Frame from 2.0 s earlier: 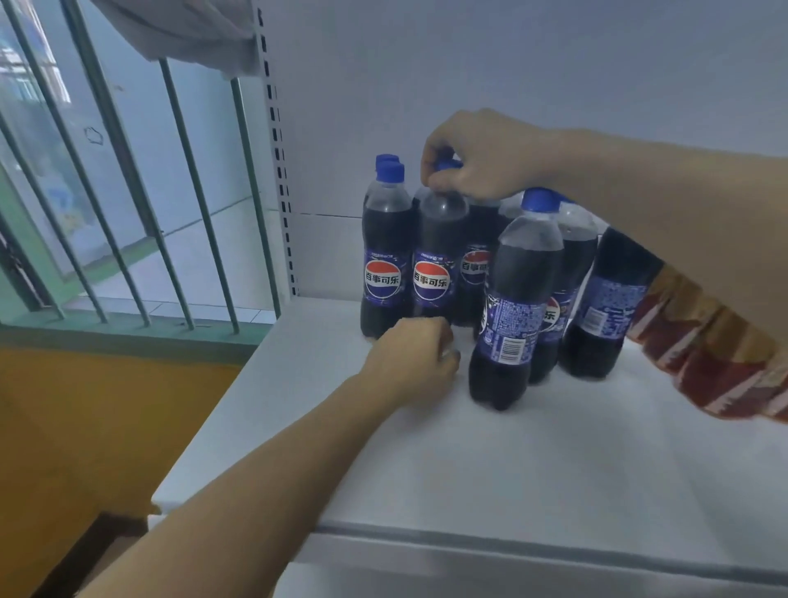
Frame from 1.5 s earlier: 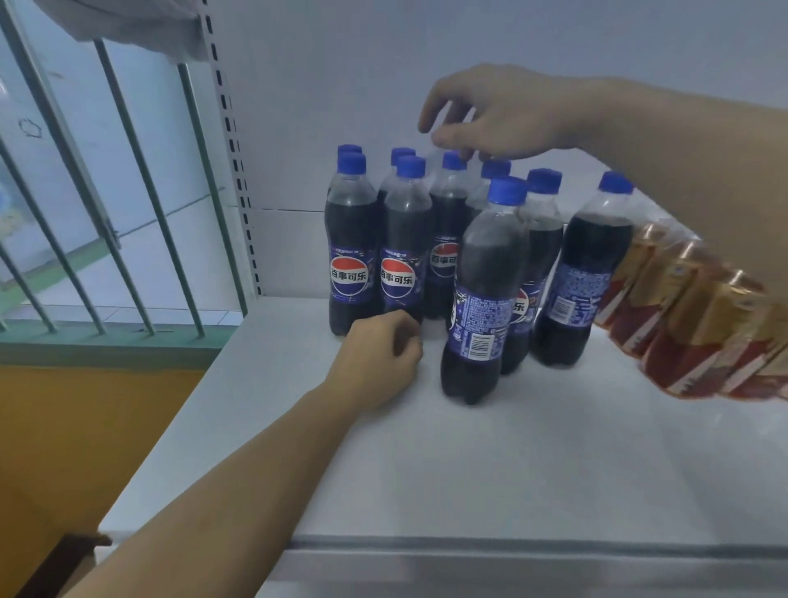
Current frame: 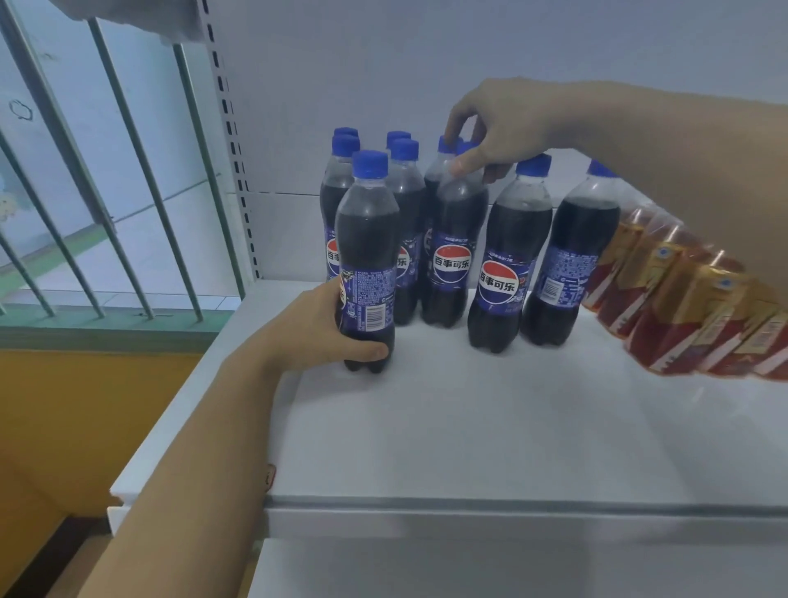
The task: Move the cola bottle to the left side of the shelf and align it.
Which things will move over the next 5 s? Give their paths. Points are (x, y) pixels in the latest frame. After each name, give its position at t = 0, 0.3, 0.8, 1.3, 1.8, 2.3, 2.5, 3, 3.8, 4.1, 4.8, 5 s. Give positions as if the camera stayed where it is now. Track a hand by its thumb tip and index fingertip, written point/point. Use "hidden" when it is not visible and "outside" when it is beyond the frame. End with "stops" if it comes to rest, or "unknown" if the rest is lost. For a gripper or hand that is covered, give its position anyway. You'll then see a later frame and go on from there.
Pepsi cola bottle with blue cap: (367, 263) (347, 256) (337, 256) (337, 251) stops
Pepsi cola bottle with blue cap: (454, 238) (448, 182) stops
Pepsi cola bottle with blue cap: (508, 255) (510, 255) (417, 255) (396, 252) stops
Pepsi cola bottle with blue cap: (574, 255) (574, 255) (574, 255) (574, 255) (574, 255) (556, 250) (513, 252) (476, 256) (461, 256) stops
left hand: (386, 351)/(385, 297) (374, 342)/(362, 292) (359, 349)/(342, 298) (363, 338)/(334, 289) (372, 333)/(337, 285) (370, 329)/(336, 288) (369, 329)/(337, 287) (370, 330)/(337, 288) (374, 340)/(337, 286) (366, 341)/(332, 293) (368, 342)/(334, 290) (311, 292)/(307, 271)
right hand: (442, 169)/(453, 155) (485, 184)/(516, 175) (402, 172)/(412, 174) (375, 171)/(380, 168) (431, 140)/(433, 130) (539, 181)/(553, 182) (528, 177)/(526, 180) (465, 181)/(465, 168) (430, 330)/(477, 275) (441, 335)/(466, 284) (441, 335)/(468, 284) (514, 227)/(515, 220)

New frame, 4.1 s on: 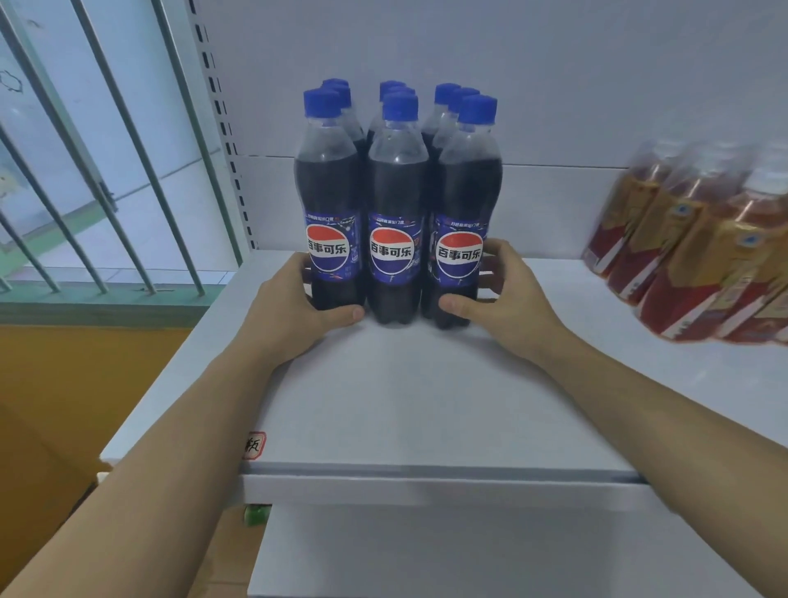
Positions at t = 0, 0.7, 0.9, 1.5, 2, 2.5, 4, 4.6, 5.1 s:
left hand: (361, 309)/(326, 260) (362, 310)/(327, 257) (303, 259)/(300, 238) (308, 199)/(350, 220) (309, 204)/(343, 218) (307, 209)/(337, 217) (289, 201)/(338, 210) (300, 212)/(346, 218) (303, 215)/(346, 222)
right hand: (440, 302)/(467, 249) (439, 302)/(468, 248) (517, 182)/(519, 175) (473, 216)/(440, 239) (478, 225)/(452, 242) (478, 204)/(441, 224) (513, 190)/(481, 191) (476, 208)/(443, 217) (483, 207)/(429, 216)

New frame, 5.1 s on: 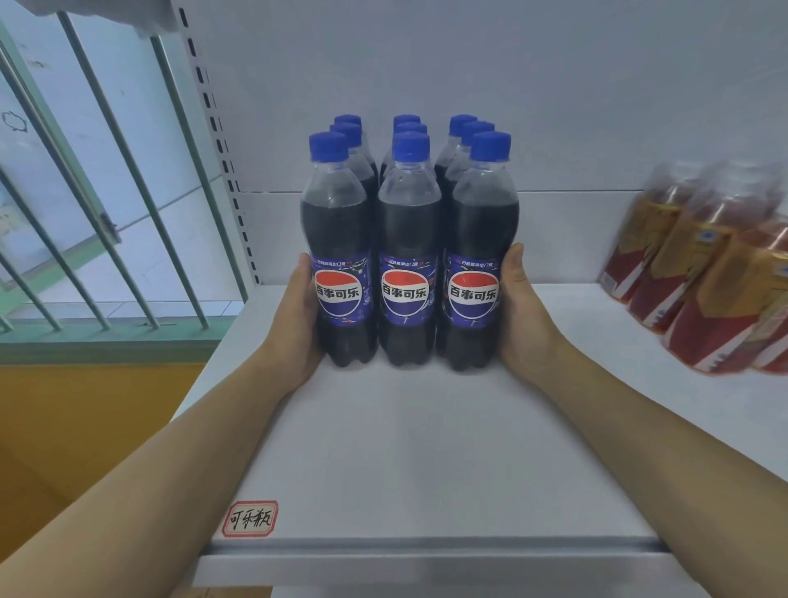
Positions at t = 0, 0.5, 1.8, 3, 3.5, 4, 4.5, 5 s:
left hand: (310, 254)/(354, 258) (308, 255)/(357, 258) (370, 347)/(354, 277) (274, 227)/(329, 244) (318, 241)/(366, 259) (257, 242)/(266, 250) (626, 296)/(633, 303) (690, 245)/(744, 261)
right hand: (501, 243)/(442, 251) (503, 246)/(448, 249) (454, 320)/(477, 251) (512, 223)/(474, 233) (489, 242)/(459, 268) (535, 299)/(526, 266) outside outside

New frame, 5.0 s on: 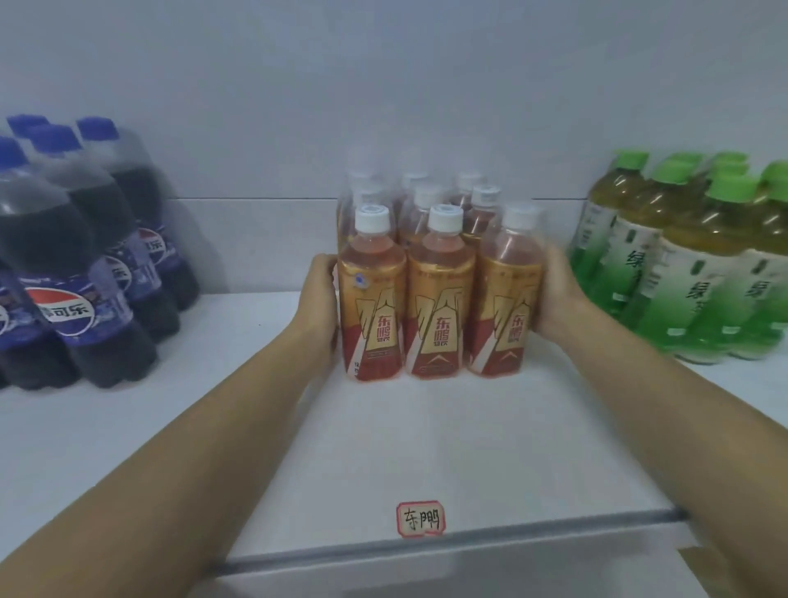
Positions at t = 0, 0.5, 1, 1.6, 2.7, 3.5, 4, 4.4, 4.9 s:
left hand: (343, 255)/(386, 271) (344, 250)/(391, 257) (329, 251)/(378, 255) (323, 255)/(370, 261) (325, 257)/(372, 262) (337, 262)/(375, 269) (324, 261)/(374, 269) (324, 260)/(380, 266) (385, 377)/(376, 305)
right hand: (517, 230)/(478, 252) (525, 253)/(476, 253) (506, 245)/(467, 252) (480, 257)/(458, 269) (491, 255)/(462, 263) (491, 261)/(463, 271) (483, 262)/(459, 277) (487, 260)/(456, 273) (466, 355)/(480, 275)

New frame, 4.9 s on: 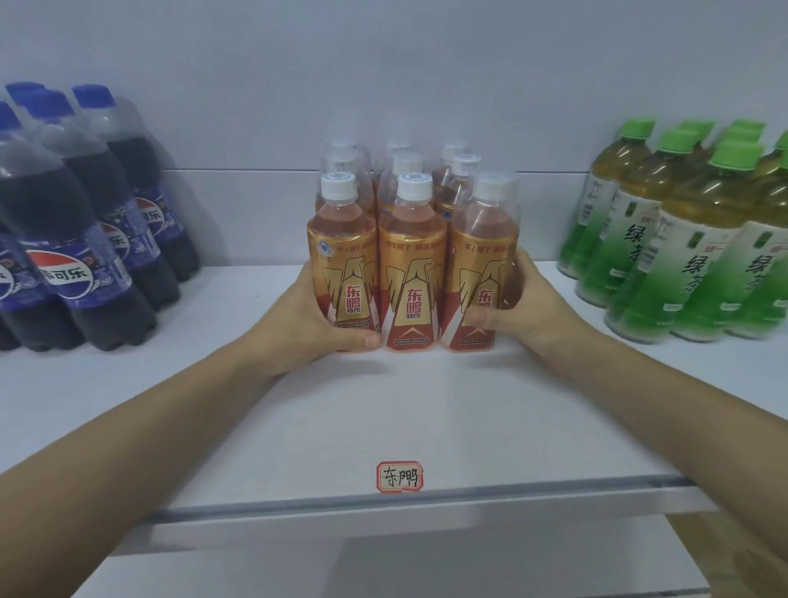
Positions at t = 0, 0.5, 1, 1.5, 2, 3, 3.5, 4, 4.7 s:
left hand: (378, 345)/(371, 276) (390, 334)/(358, 265) (367, 336)/(344, 267) (344, 378)/(306, 330) (477, 353)/(489, 357) (613, 228)/(677, 241) (619, 230)/(686, 241) (612, 232)/(674, 239) (619, 231)/(673, 240)
right hand: (459, 325)/(477, 248) (426, 319)/(472, 254) (453, 331)/(478, 270) (475, 342)/(502, 275) (703, 358)/(690, 334) (741, 229)/(707, 239) (734, 233)/(712, 244) (745, 229)/(725, 237) (751, 232)/(737, 238)

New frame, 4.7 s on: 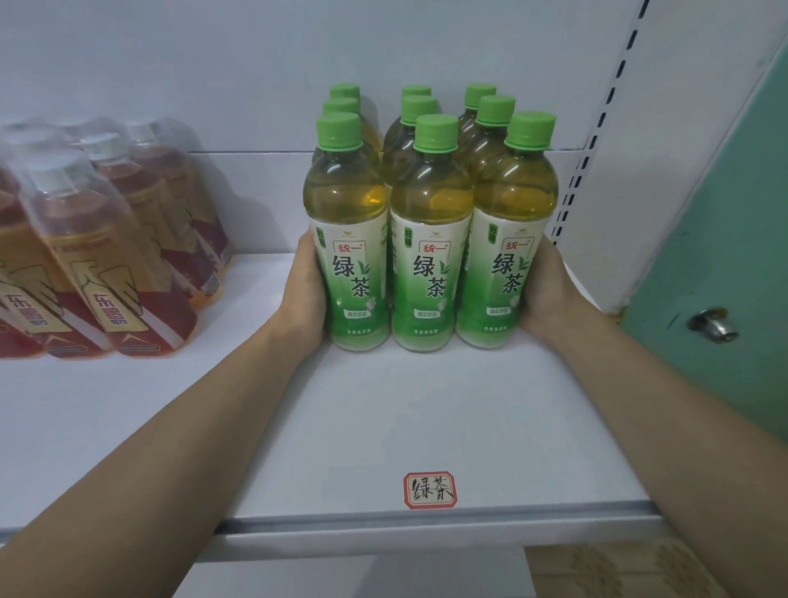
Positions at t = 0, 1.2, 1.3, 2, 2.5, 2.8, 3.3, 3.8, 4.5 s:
left hand: (326, 221)/(380, 232) (309, 221)/(375, 223) (309, 220)/(374, 223) (307, 222)/(376, 224) (297, 215)/(376, 214) (373, 306)/(343, 226) (386, 344)/(359, 255) (387, 347)/(356, 259) (390, 351)/(352, 266)
right hand: (504, 220)/(464, 229) (507, 215)/(460, 230) (506, 216)/(461, 231) (515, 216)/(466, 228) (535, 212)/(472, 222) (481, 245)/(525, 200) (423, 325)/(504, 235) (457, 329)/(499, 261) (450, 328)/(498, 260)

